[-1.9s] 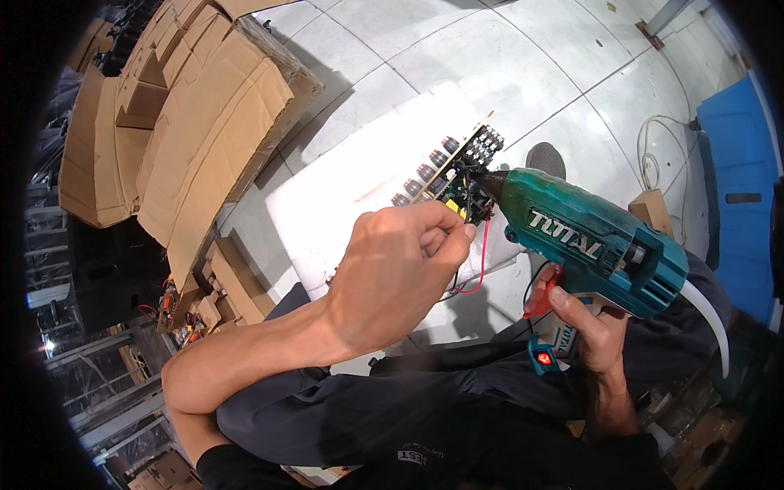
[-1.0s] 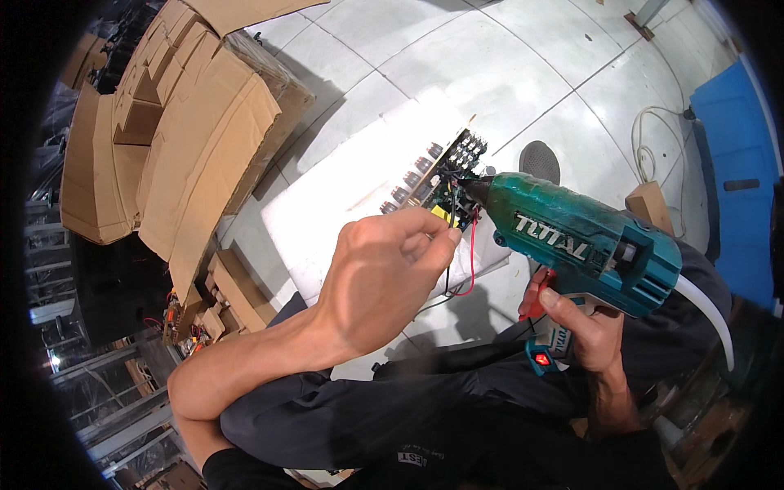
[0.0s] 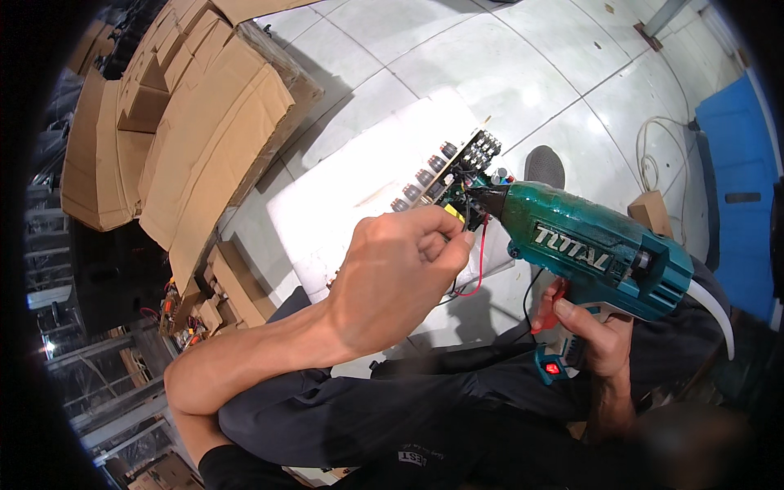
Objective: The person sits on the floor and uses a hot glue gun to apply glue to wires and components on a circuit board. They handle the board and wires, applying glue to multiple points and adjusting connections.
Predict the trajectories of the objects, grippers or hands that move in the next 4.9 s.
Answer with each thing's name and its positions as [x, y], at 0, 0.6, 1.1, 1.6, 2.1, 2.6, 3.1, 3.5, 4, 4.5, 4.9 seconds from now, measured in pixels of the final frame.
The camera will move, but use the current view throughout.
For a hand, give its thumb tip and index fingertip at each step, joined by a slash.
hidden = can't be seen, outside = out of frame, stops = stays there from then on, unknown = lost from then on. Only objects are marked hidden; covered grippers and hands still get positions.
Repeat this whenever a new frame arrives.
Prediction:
black cable with white connector: [467, 227] [477, 233] [481, 234] [475, 232] [445, 220] [441, 213] stops
left hand: [464, 238]/[456, 246] [469, 254]/[467, 248] [474, 250]/[471, 248] [467, 252]/[463, 247] [440, 236]/[436, 231] [439, 225]/[431, 233] [439, 227]/[431, 233] unknown
right hand: [559, 304]/[555, 287] [560, 292]/[557, 274] [561, 293]/[559, 269] [560, 290]/[558, 265] [550, 295]/[548, 282] [548, 305]/[543, 293] [548, 300]/[542, 288] [546, 298]/[542, 284] [549, 301]/[543, 287] stops

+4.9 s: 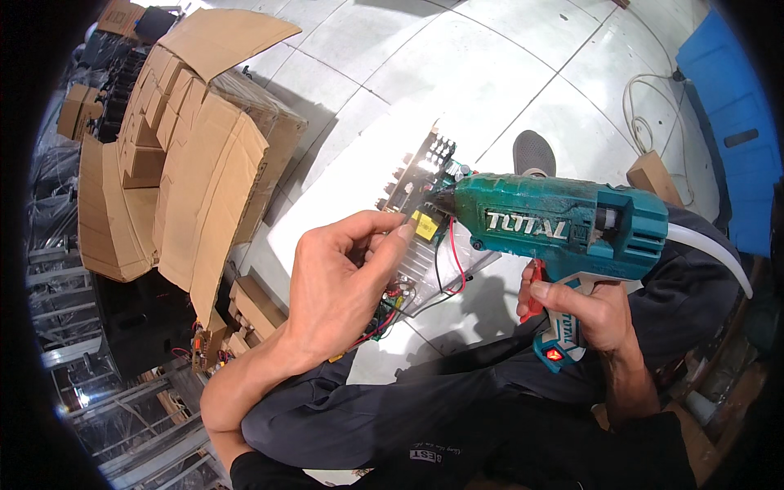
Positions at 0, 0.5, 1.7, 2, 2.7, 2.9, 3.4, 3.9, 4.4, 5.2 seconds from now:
teal hot glue gun: [557, 227] [570, 224] [648, 215] hidden [679, 200] [675, 196] hidden hidden hidden hidden
black cable with white connector: [407, 219] [408, 220] [396, 221] [393, 233] [389, 305] [387, 334] [446, 354] [463, 345] [372, 394] [268, 329]
left hand: [409, 231]/[408, 235] [407, 234]/[406, 237] [393, 232]/[396, 223] [394, 243]/[398, 242] [395, 336]/[393, 321] [385, 374]/[394, 349] [421, 379]/[442, 248] [433, 401]/[470, 227] [300, 353]/[371, 256] [143, 271]/[237, 198]
right hand: [536, 290]/[531, 277] [549, 290]/[539, 275] [610, 289]/[590, 254] unknown

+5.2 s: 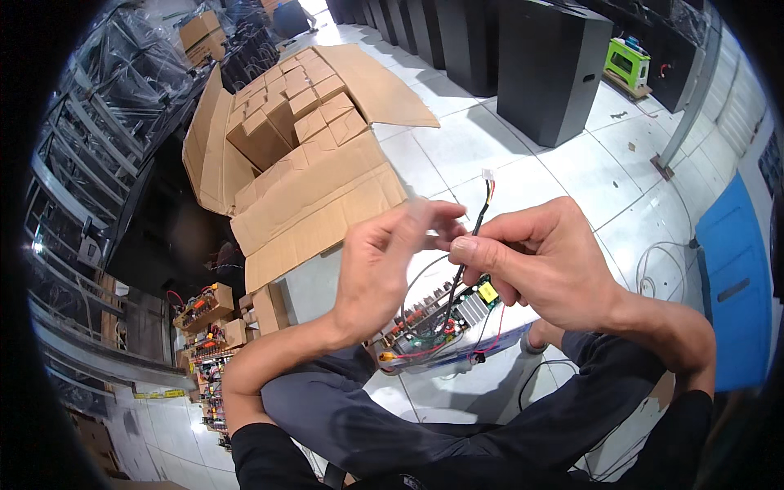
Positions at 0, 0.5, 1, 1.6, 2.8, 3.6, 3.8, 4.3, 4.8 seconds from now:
teal hot glue gun: hidden hidden hidden hidden [657, 344] [675, 379] [677, 378] [680, 383] hidden
black cable with white connector: [461, 267] [461, 254] [499, 255] [500, 251] [417, 216] [404, 209] [400, 209] [402, 207] hidden
left hand: [422, 205]/[457, 212] [475, 263]/[483, 244] [494, 265]/[504, 264] [489, 267]/[501, 265] [406, 209]/[425, 225] [394, 206]/[413, 216] [390, 208]/[410, 216] [390, 212]/[409, 216] [498, 253]/[502, 268]
right hand: [465, 251]/[463, 273] [523, 213]/[528, 253] [530, 204]/[529, 227] [543, 183]/[537, 223] [649, 355]/[652, 359] [662, 391]/[673, 399] [662, 397]/[676, 399] [666, 404]/[673, 407] unknown

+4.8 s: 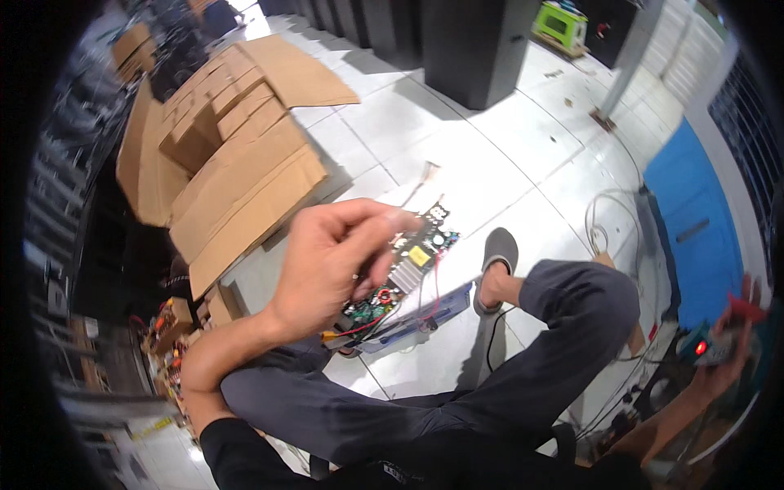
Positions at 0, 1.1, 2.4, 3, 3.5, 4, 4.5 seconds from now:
teal hot glue gun: [741, 343] [579, 283] [576, 282] [573, 281] [576, 280] [576, 282] [590, 281]
left hand: [395, 214]/[409, 229] [429, 240]/[433, 275] [432, 245]/[436, 272] [432, 243]/[436, 269] [428, 237]/[435, 268] [427, 236]/[440, 266] [426, 232]/[442, 262]
right hand: [740, 327]/[752, 296] [539, 340]/[521, 302] [531, 343]/[507, 305] [528, 350]/[504, 312] [534, 337]/[520, 307] [537, 330]/[523, 306] [559, 311]/[537, 305]

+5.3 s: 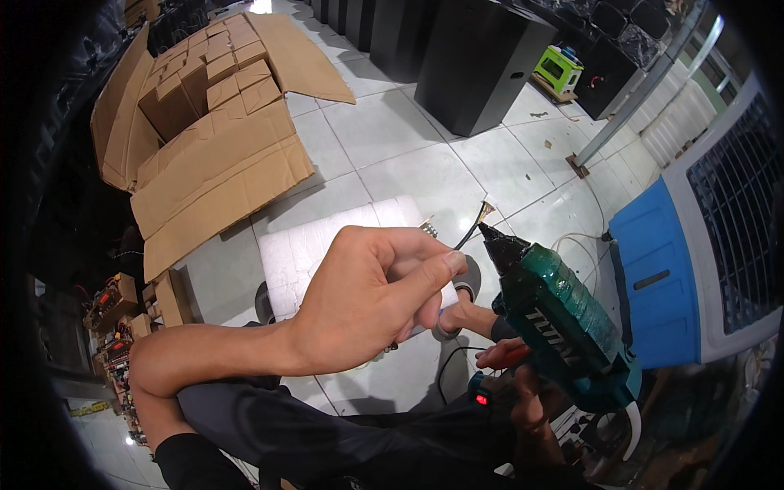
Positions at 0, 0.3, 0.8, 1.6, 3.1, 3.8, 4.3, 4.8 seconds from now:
teal hot glue gun: [564, 326] [569, 319] [569, 319] [575, 313] [565, 319] stops
black cable with white connector: [457, 249] [455, 244] [455, 247] [454, 250] hidden [447, 238] [447, 244] [444, 231]
right hand: [515, 353]/[506, 329] [519, 349]/[512, 323] [523, 347]/[518, 319] [529, 347]/[527, 315] [524, 388]/[514, 331] [517, 365]/[511, 337] [529, 353]/[506, 339] [532, 356]/[507, 341]

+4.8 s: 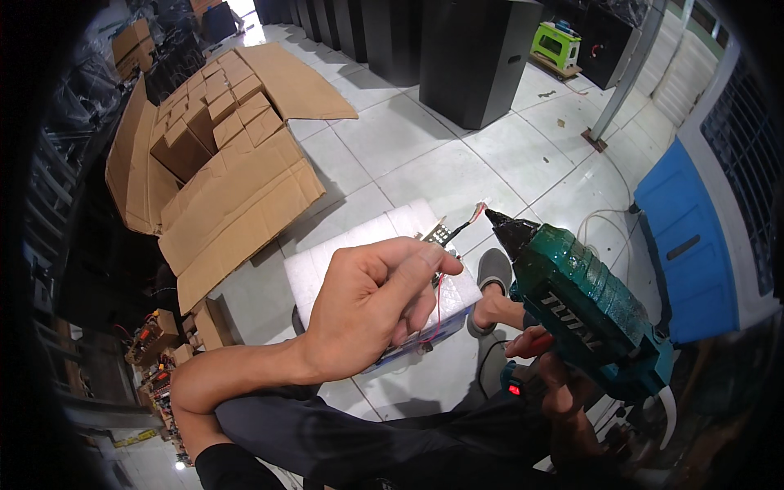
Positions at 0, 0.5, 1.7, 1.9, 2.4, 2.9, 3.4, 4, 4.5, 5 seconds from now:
right hand: [551, 355]/[527, 342] [532, 375]/[530, 336] [539, 353]/[521, 331] [534, 361]/[520, 336] [531, 364]/[518, 337] [531, 369]/[519, 343] [543, 361]/[521, 331] [537, 361]/[522, 325] [538, 348]/[511, 330] [525, 367]/[517, 330]

